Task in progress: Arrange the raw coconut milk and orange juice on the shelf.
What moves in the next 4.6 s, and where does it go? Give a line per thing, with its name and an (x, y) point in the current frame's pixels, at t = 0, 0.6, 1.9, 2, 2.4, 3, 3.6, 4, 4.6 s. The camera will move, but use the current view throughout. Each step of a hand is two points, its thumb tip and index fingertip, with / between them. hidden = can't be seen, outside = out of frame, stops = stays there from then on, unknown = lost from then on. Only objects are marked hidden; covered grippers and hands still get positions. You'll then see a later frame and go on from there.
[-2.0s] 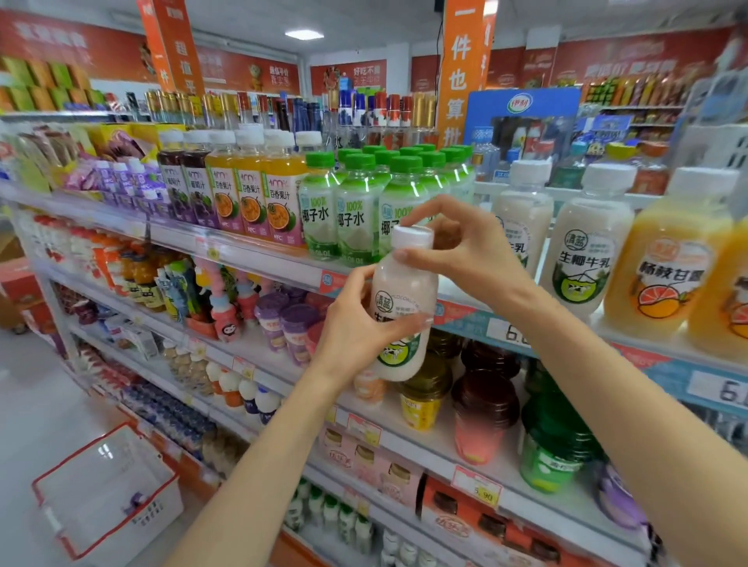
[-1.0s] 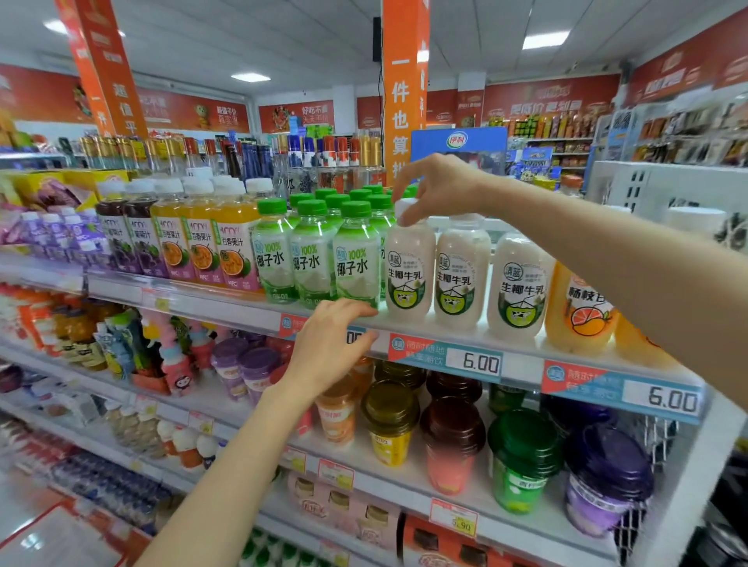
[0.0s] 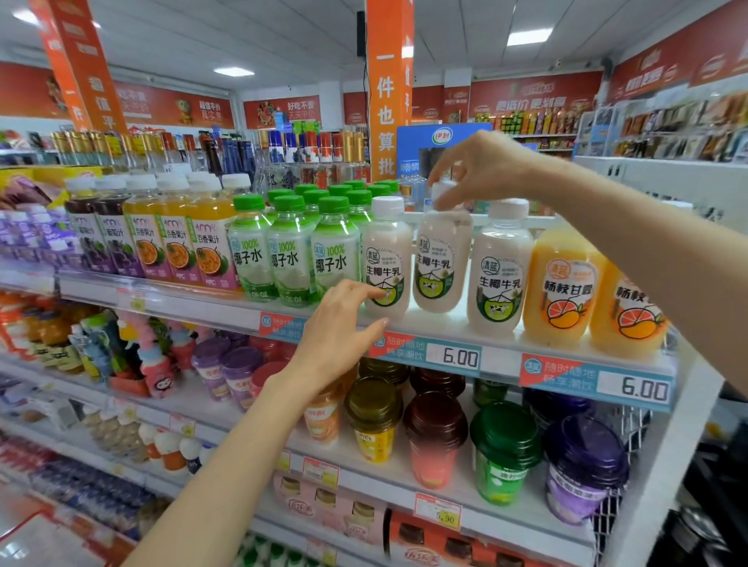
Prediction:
white coconut milk bottle: (442, 249) (381, 317) (313, 421) (313, 421) (309, 417) (302, 407) (325, 409) (379, 302) (436, 239)
left hand: (387, 317)/(385, 289) (411, 376)/(379, 320) (346, 460)/(304, 427) (343, 452)/(303, 428) (314, 473)/(306, 420) (322, 465)/(276, 409) (297, 451)/(348, 422) (331, 411)/(343, 403) (343, 357)/(356, 349)
right hand: (432, 206)/(426, 183) (375, 254)/(379, 215) (306, 435)/(312, 377) (306, 435)/(314, 379) (312, 420)/(310, 361) (340, 358)/(335, 345) (331, 338)/(325, 313) (375, 236)/(379, 214) (429, 192)/(410, 170)

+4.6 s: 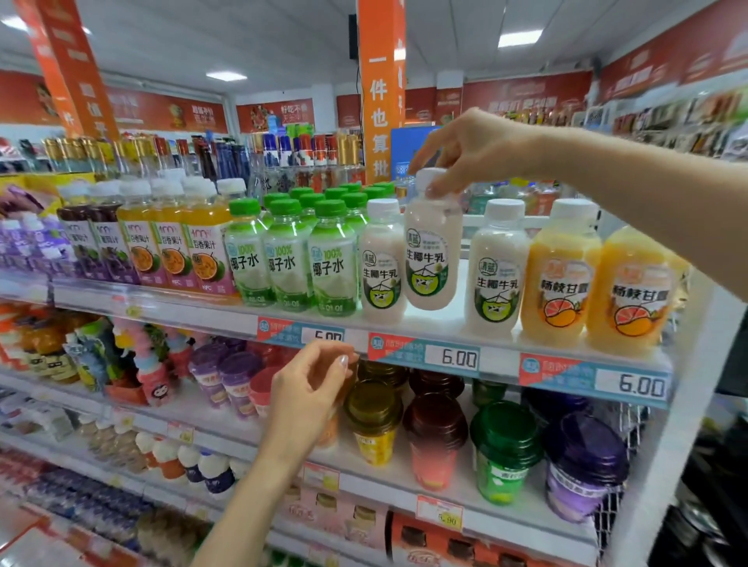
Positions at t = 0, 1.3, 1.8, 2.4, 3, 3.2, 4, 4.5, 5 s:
white coconut milk bottle: (432, 241) (434, 260) stops
white coconut milk bottle: (498, 269) (502, 266) (476, 257) (365, 380) (233, 390) (205, 386) (140, 407) (166, 435) (257, 422)
left hand: (343, 361)/(355, 352) (470, 318)/(466, 284) (484, 307)/(458, 268) (390, 407)/(370, 358) (262, 398)/(250, 369) (223, 397)/(217, 375) (99, 407)/(163, 374) (201, 423)/(184, 395) (234, 418)/(288, 376)
right hand: (425, 194)/(405, 173) (482, 227)/(476, 205) (455, 198)/(447, 167) (354, 305)/(348, 291) (245, 402)/(257, 351) (210, 465)/(240, 372) (200, 408)/(153, 423) (191, 374)/(206, 360) (256, 344)/(250, 329)

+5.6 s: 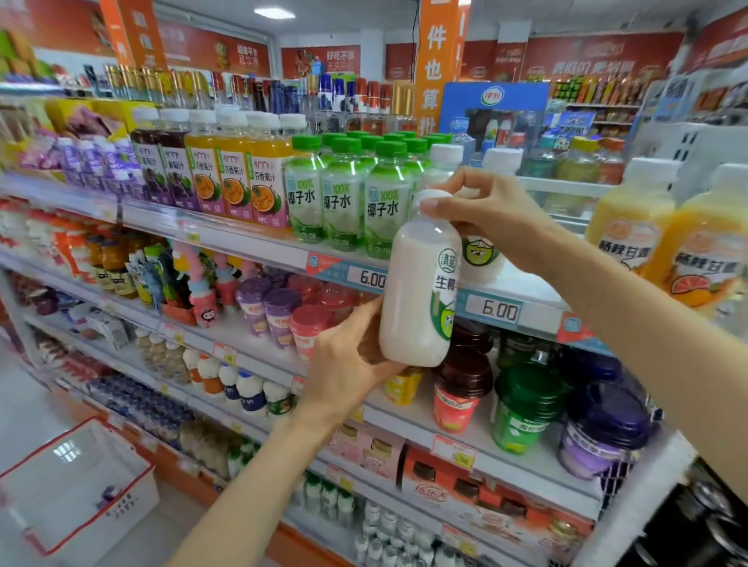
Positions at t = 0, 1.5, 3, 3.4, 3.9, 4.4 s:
white coconut milk bottle: (422, 281) (559, 227) stops
orange juice bottle: (628, 224) (628, 224) (546, 297) (497, 373) (480, 398) (450, 377)
left hand: (419, 357)/(392, 296) (500, 305)/(500, 274) (617, 324)/(559, 275) (545, 400)/(502, 351) (528, 423)/(486, 371) (494, 392)/(455, 358)
right hand: (417, 207)/(441, 205) (544, 176)/(551, 163) (572, 221)/(577, 203) (510, 293)/(501, 283) (507, 309)/(460, 296) (458, 303)/(447, 292)

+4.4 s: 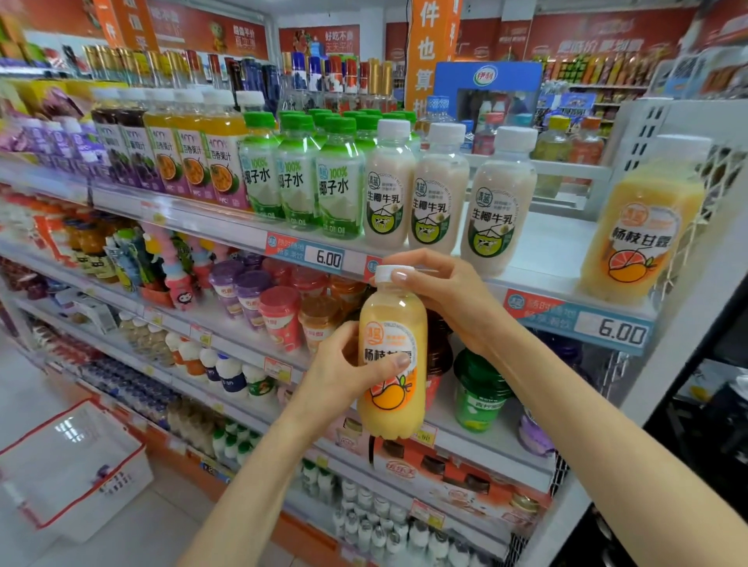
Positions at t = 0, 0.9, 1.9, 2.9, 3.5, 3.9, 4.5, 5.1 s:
orange juice bottle: (392, 353) (370, 332) (323, 350) (391, 353) (561, 182) (578, 185) (566, 212) (565, 211)
left hand: (418, 365)/(393, 334) (345, 328)/(354, 322) (288, 320)/(319, 304) (413, 346)/(392, 302) (414, 333)/(423, 324) (450, 327)/(461, 318) (445, 331)/(457, 322) (500, 318)/(514, 313)
right hand: (391, 278)/(384, 268) (372, 391)/(370, 348) (378, 376)/(375, 332) (377, 299)/(383, 274) (565, 104)/(548, 63) (588, 132)/(563, 102) (578, 160)/(566, 131) (640, 171)/(629, 151)

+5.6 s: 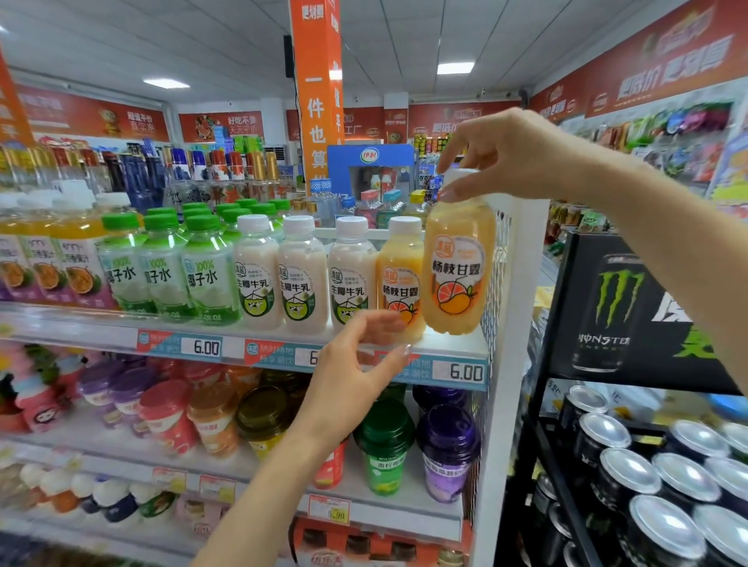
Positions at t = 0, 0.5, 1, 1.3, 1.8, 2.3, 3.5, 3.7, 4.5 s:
orange juice bottle: (458, 254) (360, 374) (303, 445) (293, 443) (279, 430) (280, 431) (307, 386) (306, 381) (309, 377)
left hand: (414, 346)/(406, 316) (393, 410)/(359, 375) (315, 488)/(323, 435) (302, 481)/(309, 438) (305, 458)/(277, 434) (304, 451)/(284, 429) (290, 460)/(282, 403) (290, 449)/(282, 398) (308, 424)/(297, 371)
right hand: (441, 194)/(434, 168) (355, 290)/(348, 279) (311, 355)/(298, 342) (288, 358)/(291, 344) (289, 356)/(286, 344) (265, 414)/(278, 359) (301, 344)/(303, 345) (303, 331)/(305, 343) (307, 355)/(310, 320)

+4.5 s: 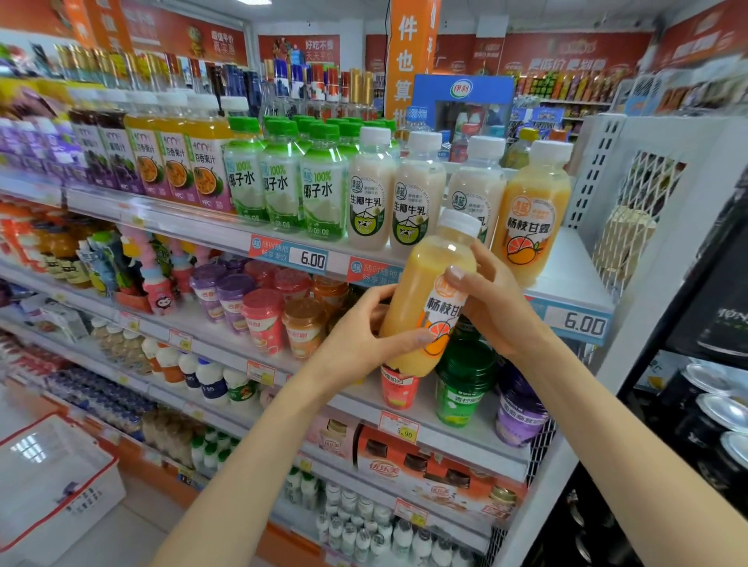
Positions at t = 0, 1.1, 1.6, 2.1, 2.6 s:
orange juice bottle: (430, 296) (522, 251) (622, 204) (602, 226) (598, 225)
left hand: (431, 338)/(411, 290) (489, 302)/(483, 267) (451, 275)/(460, 267) (435, 282)/(447, 276) (426, 284)/(437, 278)
right hand: (438, 272)/(435, 240) (537, 188)/(558, 167) (614, 138)/(607, 116) (605, 173)/(599, 154) (597, 172)/(595, 154)

